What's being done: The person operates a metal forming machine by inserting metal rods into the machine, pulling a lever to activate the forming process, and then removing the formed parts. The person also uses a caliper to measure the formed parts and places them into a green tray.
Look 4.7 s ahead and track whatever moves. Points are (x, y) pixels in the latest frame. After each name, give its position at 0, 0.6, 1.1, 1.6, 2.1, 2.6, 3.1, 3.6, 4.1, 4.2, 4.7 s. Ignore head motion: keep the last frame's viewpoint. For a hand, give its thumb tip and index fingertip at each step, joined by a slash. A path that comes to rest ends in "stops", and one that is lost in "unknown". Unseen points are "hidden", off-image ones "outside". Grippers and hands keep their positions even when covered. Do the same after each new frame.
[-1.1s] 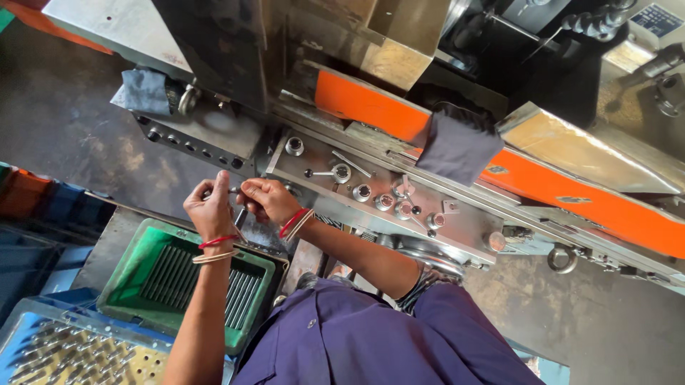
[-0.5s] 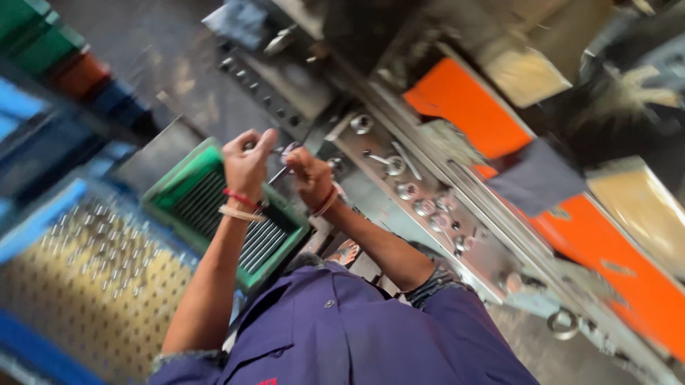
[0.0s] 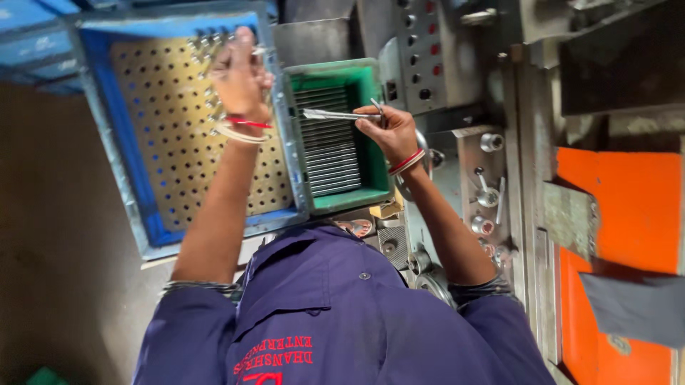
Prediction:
ground steel rod: (242, 53) (240, 93) (239, 121) hidden hidden hidden hidden hidden hidden hidden hidden
metal clamp with long stem and T-screw: (345, 114) (319, 134) (326, 134) (328, 111) (355, 164) (352, 124) (340, 135) (356, 165) (358, 163) (374, 163) (279, 136)
steel rod: hidden hidden hidden (351, 149) (371, 185) (359, 152) (335, 130) (343, 135) (351, 151) (365, 140) (285, 113)
left hand: (244, 32)/(252, 60) (238, 145)/(221, 157) (258, 119)/(244, 128) (329, 98)/(332, 114) (375, 113)/(378, 123) (351, 104)/(366, 113) (364, 130)/(355, 124) (369, 140)/(359, 155) (387, 152)/(368, 169) (386, 135)/(380, 151) (293, 95)/(296, 98)
right hand: (354, 123)/(353, 114) (311, 135)/(309, 134) (312, 142)/(316, 129) (368, 173)/(377, 177) (358, 191)/(368, 188) (364, 172)/(372, 181) (365, 167)/(366, 174) (363, 189)/(367, 180) (354, 199)/(376, 225) (374, 189)/(393, 219) (387, 316)/(386, 329)

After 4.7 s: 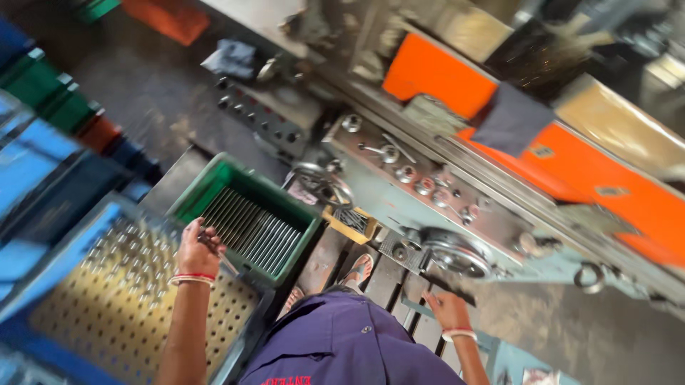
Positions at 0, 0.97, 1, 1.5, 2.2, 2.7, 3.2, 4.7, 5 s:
metal clamp with long stem and T-screw: (214, 250) (538, 35) (541, 40) hidden hidden (549, 80) (550, 79) (549, 77) (553, 73)
ground steel rod: hidden hidden hidden hidden (590, 29) (590, 29) (590, 29) (582, 28) (562, 47)
left hand: (196, 216)/(201, 216) outside outside (569, 65)/(565, 66) (579, 50)/(574, 56) (569, 19)/(571, 36) (568, 17)/(570, 29) (557, 17)/(551, 31) (555, 27)/(549, 41)
right hand: (424, 292)/(435, 303) outside outside outside outside outside outside outside outside

